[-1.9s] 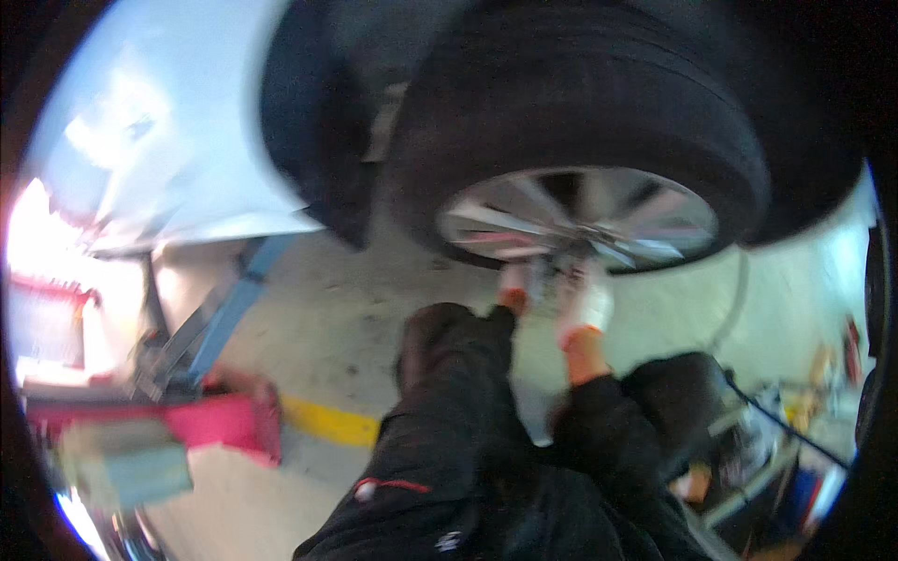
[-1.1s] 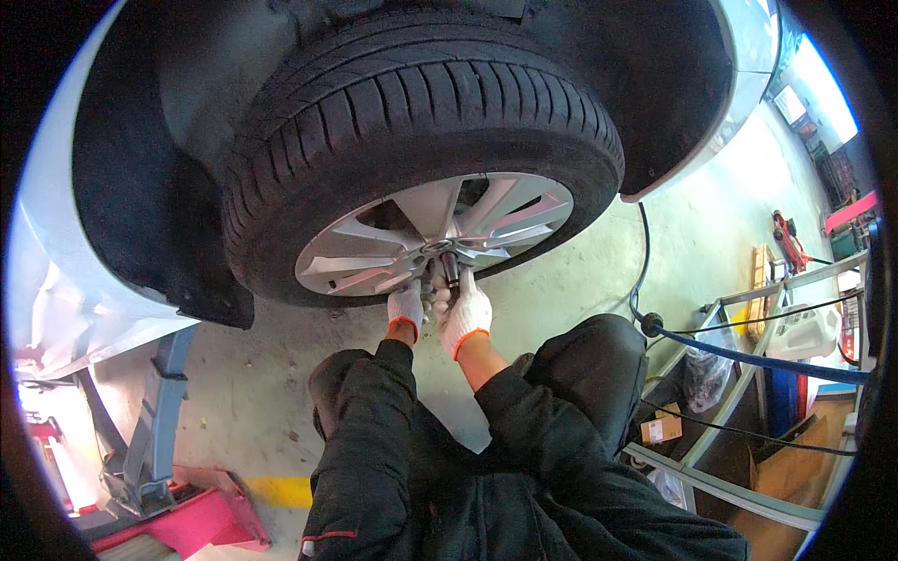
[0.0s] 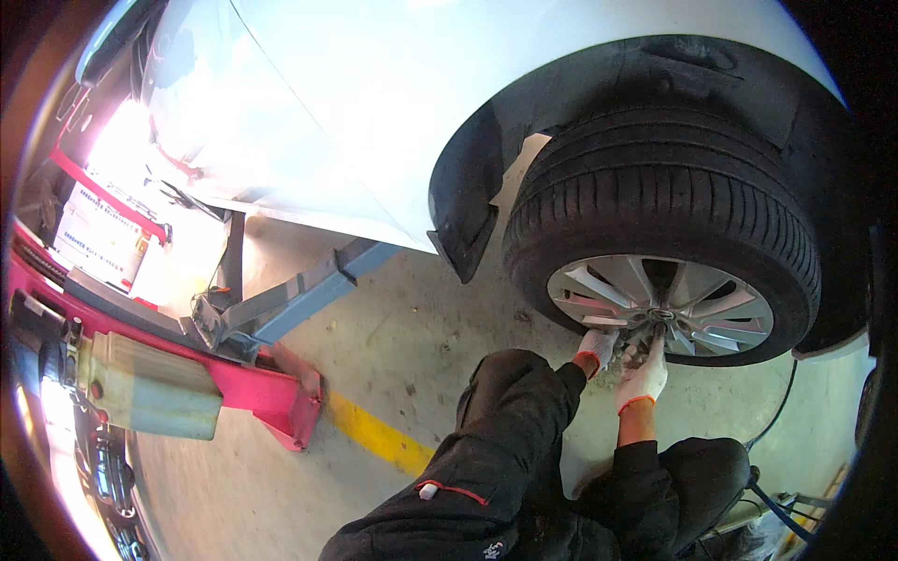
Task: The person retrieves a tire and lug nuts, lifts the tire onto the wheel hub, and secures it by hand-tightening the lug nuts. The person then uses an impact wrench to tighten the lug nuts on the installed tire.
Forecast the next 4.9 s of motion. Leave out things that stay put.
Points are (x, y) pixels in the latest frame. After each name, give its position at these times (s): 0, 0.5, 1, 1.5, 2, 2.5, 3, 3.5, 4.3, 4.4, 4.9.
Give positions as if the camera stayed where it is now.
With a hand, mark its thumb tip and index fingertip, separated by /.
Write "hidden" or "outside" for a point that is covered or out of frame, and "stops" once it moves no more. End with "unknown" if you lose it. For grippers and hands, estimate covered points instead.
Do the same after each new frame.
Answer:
dark metal lug socket: (657, 334) (659, 334) (658, 336) (650, 337) (643, 335) (640, 332) (644, 335) (650, 333) (651, 329) (652, 330) (617, 361)
left hand: (616, 340)/(618, 340) (612, 344)/(615, 341) (622, 343)/(620, 358) (616, 340)/(621, 349) (606, 341)/(610, 343) (600, 336)/(609, 340) (602, 345)/(608, 344) (613, 341)/(618, 348) (614, 333)/(614, 344) (610, 343)/(605, 356) (598, 330)/(607, 322)
right hand: (659, 335)/(652, 334) (666, 336)/(655, 340) (667, 338)/(655, 337) (658, 339)/(651, 338) (655, 340)/(636, 339) (649, 337)/(636, 339) (655, 344)/(634, 340) (664, 340)/(648, 337) (654, 330)/(643, 351) (654, 330)/(643, 350) (613, 375)/(624, 386)

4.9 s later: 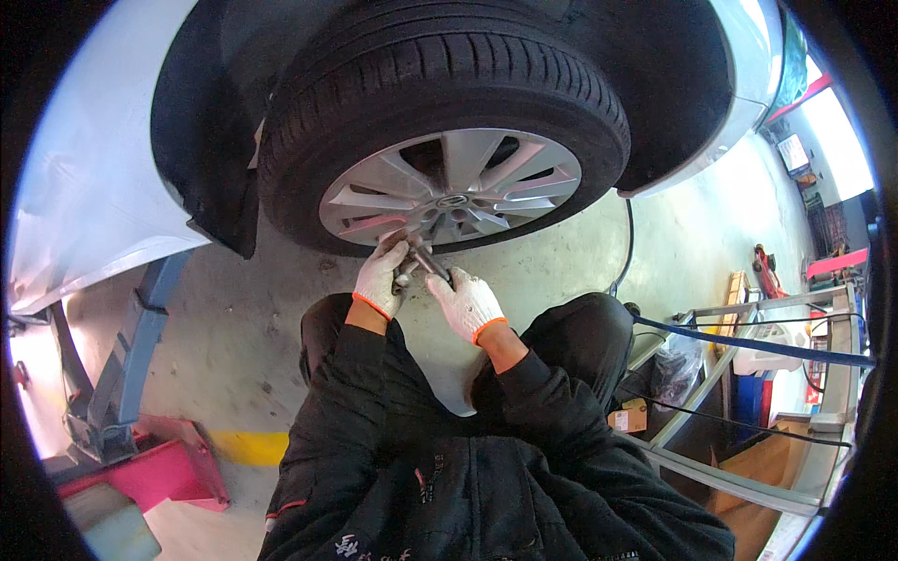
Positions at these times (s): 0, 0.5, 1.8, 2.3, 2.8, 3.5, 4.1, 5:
dark metal lug socket: (431, 264) (438, 265) (432, 229) (420, 232) (426, 227) stops
handful of metal lug nuts: (403, 276) (412, 285) hidden hidden (365, 308) (369, 313) (372, 308) (372, 306)
left hand: (399, 243)/(406, 232) (423, 238)/(432, 238) (416, 228)/(415, 236) (405, 227)/(407, 240) (356, 286)/(361, 287) (368, 297)/(365, 286) (374, 290)/(374, 277) (374, 289)/(375, 278)
right hand: (431, 278)/(451, 284) (434, 276)/(438, 287) (437, 235)/(413, 249) (434, 236)/(408, 244) (437, 231)/(426, 233) (450, 220)/(436, 221) (446, 217)/(436, 220) (441, 217)/(427, 222)

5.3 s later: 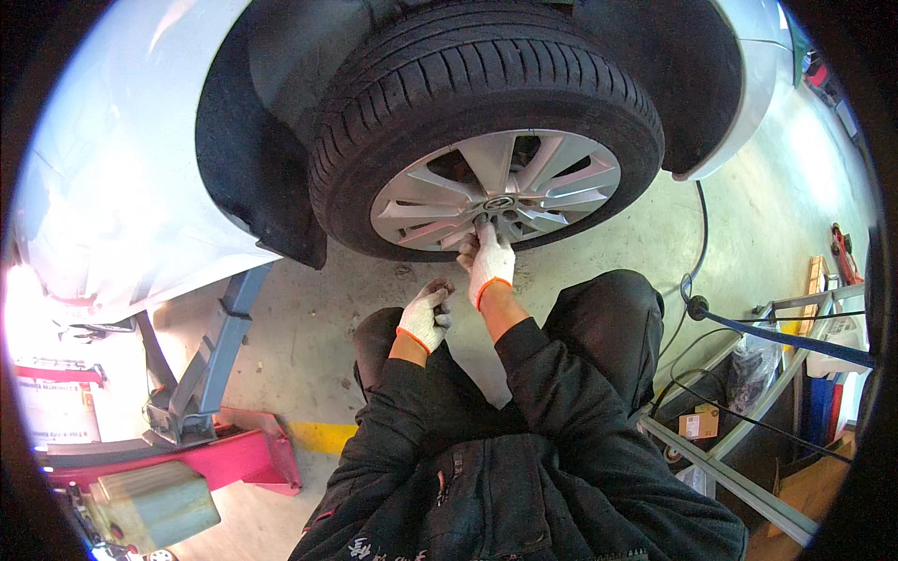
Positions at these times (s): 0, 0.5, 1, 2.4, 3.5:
dark metal lug socket: (481, 224) (483, 225) (482, 228) (482, 227) (485, 250)
handful of metal lug nuts: (441, 307) (441, 307) (441, 307) hidden (456, 266)
left hand: (441, 291)/(442, 281) (444, 291)/(443, 280) (443, 290)/(444, 279) (440, 281)/(445, 287) (440, 247)/(453, 246)
right hand: (497, 221)/(481, 229) (490, 223)/(479, 227) (493, 224)/(478, 228) (486, 225)/(474, 235) (487, 263)/(493, 263)

